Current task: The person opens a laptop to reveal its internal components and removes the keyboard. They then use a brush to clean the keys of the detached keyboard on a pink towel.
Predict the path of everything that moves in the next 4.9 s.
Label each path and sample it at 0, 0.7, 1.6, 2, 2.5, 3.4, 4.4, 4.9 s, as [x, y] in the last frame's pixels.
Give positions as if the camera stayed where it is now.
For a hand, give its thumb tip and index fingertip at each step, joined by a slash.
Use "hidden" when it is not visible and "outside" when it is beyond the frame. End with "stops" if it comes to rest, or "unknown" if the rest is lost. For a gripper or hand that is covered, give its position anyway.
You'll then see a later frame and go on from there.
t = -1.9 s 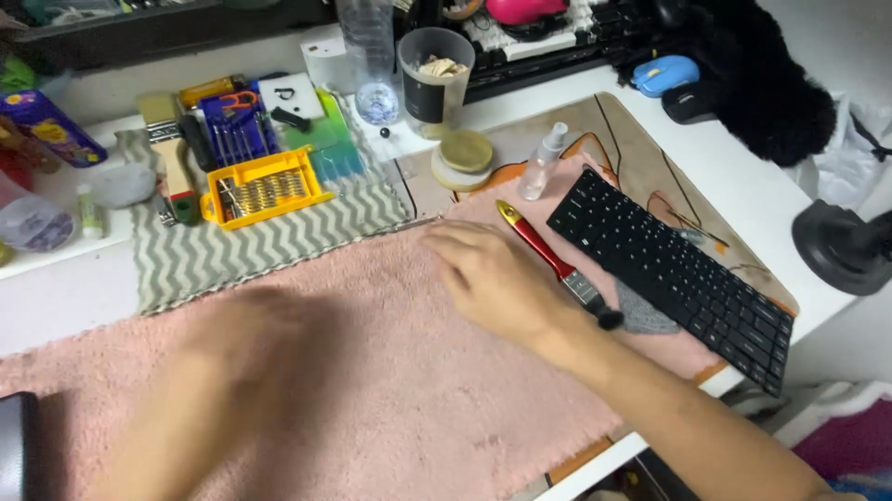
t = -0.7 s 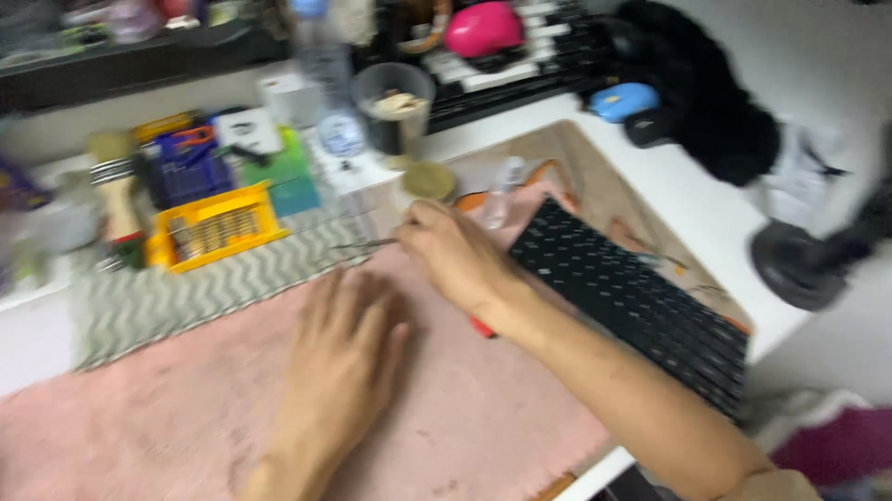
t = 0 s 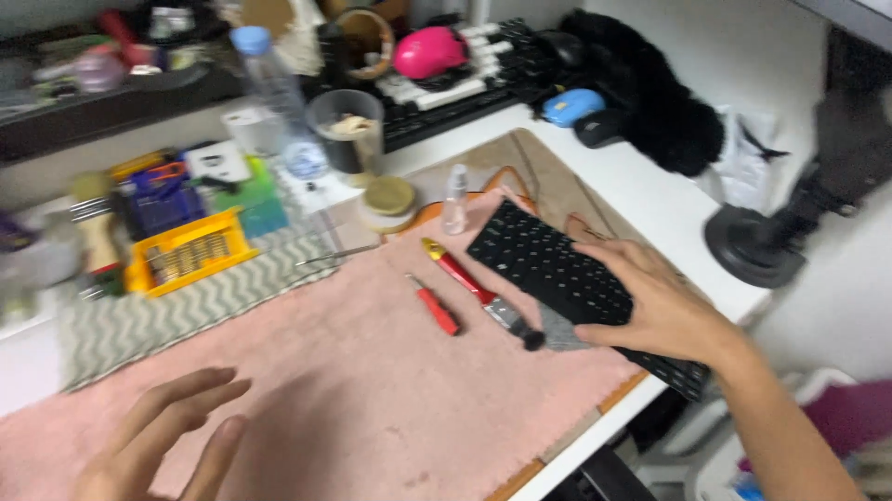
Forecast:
black laptop keyboard: [585, 292] [351, 418] [284, 490] [287, 482] [284, 464] outside outside outside
red and gold handled brush: [482, 294] [482, 294] [482, 294] [482, 294] [477, 295] outside outside outside
small red screwdriver: [433, 305] [433, 305] [412, 297] [377, 282] stops
left hand: [236, 418]/[251, 389] outside outside outside outside outside outside outside
right hand: [580, 336]/[574, 246] [412, 488]/[332, 378] [423, 306]/[409, 277] [407, 297]/[401, 273] [485, 305]/[489, 264] outside outside outside

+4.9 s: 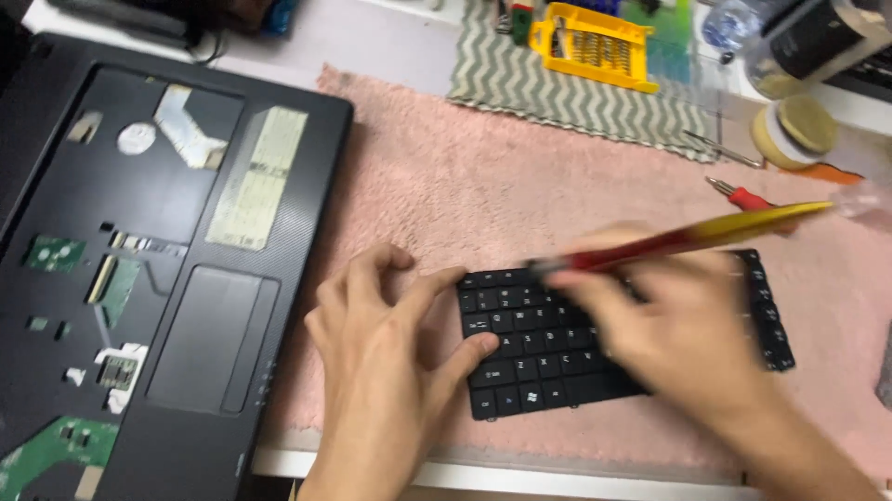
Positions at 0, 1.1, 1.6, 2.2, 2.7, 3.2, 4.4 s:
black laptop keyboard: [620, 337] [594, 339] [589, 334] [582, 329] [584, 328] [574, 333] [641, 340]
red and gold handled brush: [669, 244] outside outside outside [884, 220] [833, 210] outside
left hand: [494, 339]/[465, 273] [476, 338]/[439, 271] unknown
right hand: [562, 273]/[566, 267] [793, 256]/[804, 282] [777, 245]/[793, 270] [795, 221]/[792, 237] [769, 229]/[760, 242] [714, 232]/[710, 251] [884, 279]/[888, 277]

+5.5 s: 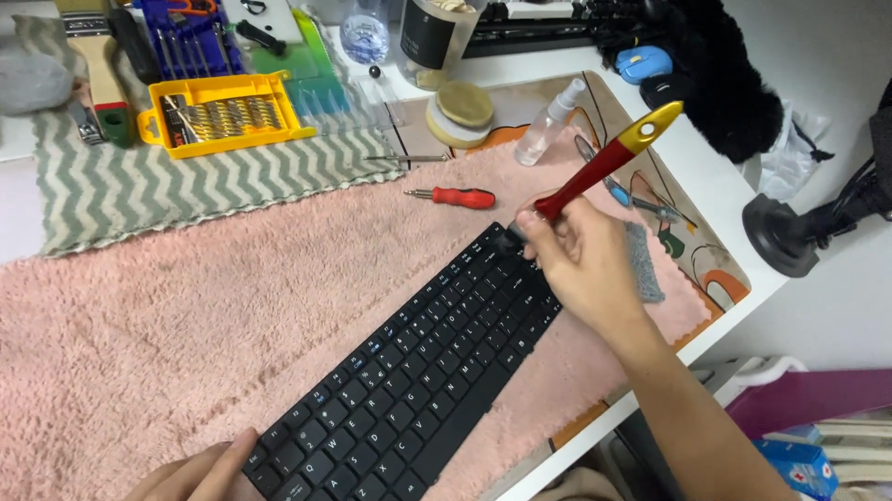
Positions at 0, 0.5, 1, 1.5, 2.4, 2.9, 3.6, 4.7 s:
black laptop keyboard: [407, 379] [407, 372] [407, 376] [411, 379] [409, 382] [412, 375] [394, 391] [380, 411]
red and gold handled brush: [588, 175] [598, 173] [568, 189] [546, 186] [541, 197] [526, 218] [511, 262] [503, 285]
left hand: [215, 466]/[243, 428] [198, 462]/[237, 437] [206, 457]/[242, 438] [207, 471]/[248, 442] outside/[247, 441] outside/[252, 439] outside/[248, 434] outside/[250, 441]
right hand: [529, 216]/[532, 221] [530, 222]/[527, 227] [511, 231]/[522, 254] [483, 247]/[500, 275] [476, 255]/[496, 272] [463, 268]/[484, 285] [446, 300]/[445, 286] [429, 323]/[426, 312]

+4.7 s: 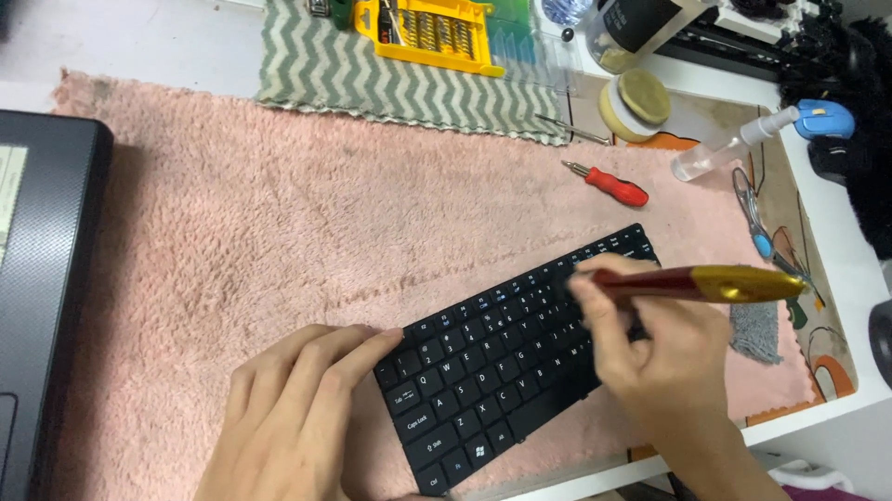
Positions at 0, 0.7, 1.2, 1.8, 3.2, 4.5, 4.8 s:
black laptop keyboard: [530, 355] [527, 353] [531, 359] [547, 364] [539, 363] [554, 398] [556, 388]
red and gold handled brush: [669, 284] [645, 299] [638, 297] [505, 361] [681, 257] [557, 340] [449, 401]
left hand: outside/[389, 335] outside/[387, 331] outside/[387, 330] outside/[337, 305] outside/[329, 294] outside/[348, 314] outside/[352, 316]
right hand: [572, 294]/[567, 283] [541, 312]/[535, 303] [551, 298]/[551, 289] [421, 379]/[419, 356] [594, 275]/[587, 261] [450, 385]/[436, 368] [411, 406]/[411, 397]

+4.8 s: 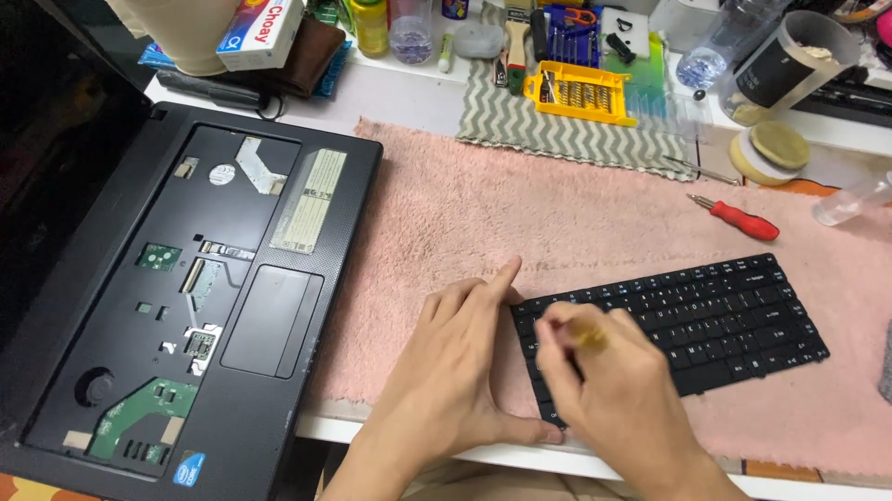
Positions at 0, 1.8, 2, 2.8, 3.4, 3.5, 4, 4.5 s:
black laptop keyboard: [666, 337] [688, 327] [688, 327] [684, 330] [671, 335] [669, 335] [681, 334] [688, 330]
red and gold handled brush: [574, 335] [667, 289] [684, 304] [693, 299] [733, 279] [683, 284] [669, 291] [738, 262]
right hand: [544, 336]/[545, 327] [610, 315]/[604, 313] [636, 314]/[626, 311] [669, 308]/[661, 306] [676, 301]/[669, 312] [687, 297]/[680, 290] [660, 303]/[656, 300] [685, 287]/[674, 311]

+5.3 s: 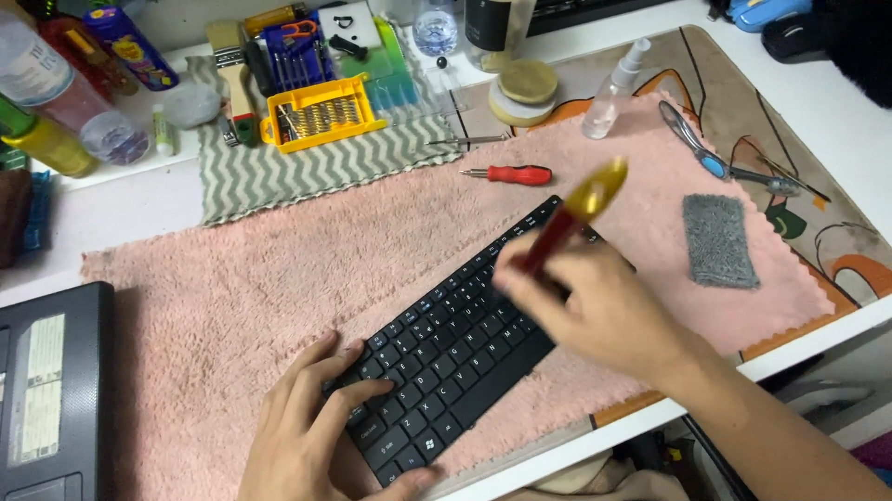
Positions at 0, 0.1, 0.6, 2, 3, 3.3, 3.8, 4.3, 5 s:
black laptop keyboard: [477, 341] [477, 340] [469, 338] [474, 345] [468, 349] [464, 346] [468, 352] [455, 353] [444, 358]
red and gold handled brush: [557, 230] [562, 216] [581, 214] [681, 169] [603, 241] [596, 235] [591, 241] [569, 271] [502, 331]
left hand: [436, 478]/[386, 385] [437, 476]/[386, 385] [439, 480]/[388, 385] [438, 473]/[394, 382] [440, 475]/[366, 345] [439, 476]/[363, 342] [431, 500]/[354, 346] [408, 498]/[329, 352] outside/[309, 357]
right hand: [510, 272]/[505, 282] [527, 243]/[529, 264] [527, 259]/[524, 266] [605, 221]/[601, 220] [535, 270]/[531, 276] [532, 275]/[527, 281] [529, 283]/[530, 280] [503, 311]/[500, 312] [446, 360]/[442, 340]

